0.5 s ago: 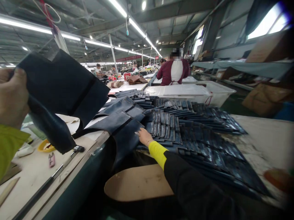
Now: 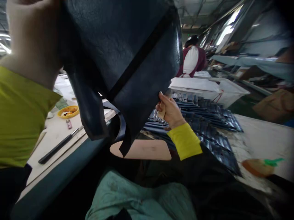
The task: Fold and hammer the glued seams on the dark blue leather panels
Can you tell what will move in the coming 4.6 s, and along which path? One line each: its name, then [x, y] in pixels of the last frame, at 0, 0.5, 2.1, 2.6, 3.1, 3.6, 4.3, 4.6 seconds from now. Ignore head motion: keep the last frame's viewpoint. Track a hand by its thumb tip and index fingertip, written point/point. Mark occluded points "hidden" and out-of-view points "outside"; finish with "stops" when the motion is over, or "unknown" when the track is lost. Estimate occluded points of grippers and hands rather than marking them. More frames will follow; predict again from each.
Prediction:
dark blue leather panel: [126, 61] [115, 118] [144, 162] [144, 162] [141, 155] [141, 154] [140, 155] [138, 154]
small flat folding tool: [163, 110] [154, 100] [170, 141] [175, 165] [175, 166] [176, 173] [168, 148] [162, 149]
right hand: [159, 93]/[158, 94] [141, 106]/[148, 107] [166, 141]/[165, 144] [170, 154]/[169, 157] [171, 154]/[169, 158] [173, 161]/[169, 162] [171, 154]/[167, 147] [165, 154]/[161, 148]

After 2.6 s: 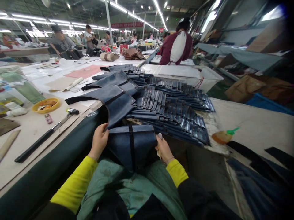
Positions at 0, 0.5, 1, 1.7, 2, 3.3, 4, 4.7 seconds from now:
dark blue leather panel: [131, 145] [129, 140] [129, 139] [127, 140] [126, 139] [130, 146] stops
small flat folding tool: [159, 144] [159, 145] [160, 151] [153, 130] [148, 132] [132, 135] [131, 134] [131, 130]
left hand: [109, 130]/[109, 124] [146, 141]/[150, 133] [149, 137]/[152, 133] [150, 138]/[152, 132] [144, 138]/[146, 132] [126, 139]/[128, 135] [127, 141]/[130, 135] [128, 142]/[130, 135]
right hand: [154, 136]/[154, 139] [156, 136]/[154, 139] [157, 141]/[154, 143] [155, 135]/[152, 130] [150, 136]/[147, 131] [134, 137]/[131, 134] [134, 136]/[130, 133] [134, 134]/[130, 130]

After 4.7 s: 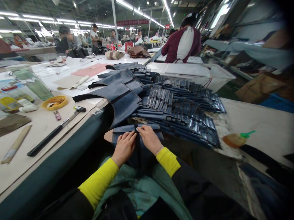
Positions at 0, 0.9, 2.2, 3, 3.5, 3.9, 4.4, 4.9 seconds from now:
black-handled hammer: [59, 129] [59, 129] [59, 129] [93, 149] [113, 149] [117, 143] [120, 147] [119, 140]
small flat folding tool: [138, 129] [118, 133] [146, 136] [149, 138] stops
left hand: [135, 141]/[137, 134] [115, 140]/[116, 133] [83, 131]/[82, 125] [84, 165]/[86, 168] [108, 158]/[108, 160] [111, 153]/[113, 155] [114, 156]/[115, 153] [116, 151]/[116, 145]
right hand: [141, 133]/[137, 129] [120, 137]/[116, 133] [149, 140]/[144, 135] [151, 143]/[147, 137] stops

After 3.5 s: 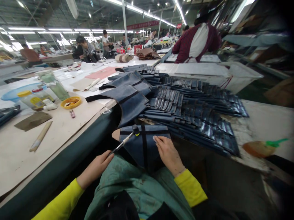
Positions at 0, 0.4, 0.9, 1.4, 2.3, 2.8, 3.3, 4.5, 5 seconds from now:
black-handled hammer: [119, 147] [124, 141] [126, 145] [126, 138] [142, 139] [135, 143] [129, 138] [138, 139] [145, 140]
left hand: [114, 154]/[115, 157] [118, 151]/[119, 152] [121, 153]/[122, 151] [122, 149]/[123, 144] [139, 146]/[139, 147] [133, 150]/[132, 149] [127, 150]/[127, 147] [136, 146]/[135, 144] [144, 146]/[143, 146]

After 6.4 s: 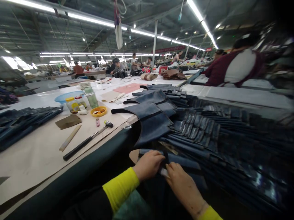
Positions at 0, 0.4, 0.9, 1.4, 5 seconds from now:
dark blue leather panel: [163, 173] [167, 167] [171, 171] [174, 175] hidden
dark blue leather panel: [151, 118] [151, 118] [151, 118] [151, 118] [157, 66]
small flat folding tool: [164, 172] [163, 174] [194, 171] [203, 162] hidden
left hand: [161, 163]/[166, 160] [163, 168]/[169, 161] [169, 176]/[171, 162] [172, 184]/[169, 159] [143, 45]/[134, 47]
right hand: [169, 174]/[166, 169] [171, 176]/[163, 167] [196, 174]/[190, 167] [194, 163]/[194, 167] unknown

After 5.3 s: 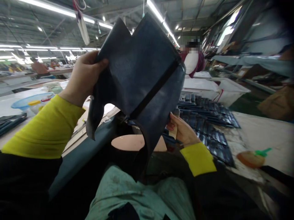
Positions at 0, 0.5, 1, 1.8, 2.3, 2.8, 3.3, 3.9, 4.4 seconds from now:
dark blue leather panel: [140, 79] [119, 110] [132, 134] [141, 138] [142, 147] [142, 150] [139, 145] [139, 145] [144, 146]
small flat folding tool: [174, 124] [156, 97] [159, 118] [163, 122] [172, 131] [169, 142] [171, 150] [168, 136] [172, 153]
left hand: [102, 59]/[107, 58] [87, 124]/[88, 119] [111, 149]/[112, 143] [113, 141]/[116, 142] [117, 140]/[119, 140] [113, 136]/[114, 135] [157, 147]/[161, 140] [154, 146]/[157, 141] [149, 144]/[150, 142]
right hand: [168, 114]/[170, 118] [146, 102]/[150, 104] [153, 123]/[157, 124] [159, 123]/[163, 126] [167, 132]/[168, 135] [166, 144]/[166, 146] [166, 145]/[166, 150] [164, 137]/[164, 138] [166, 146]/[165, 146]

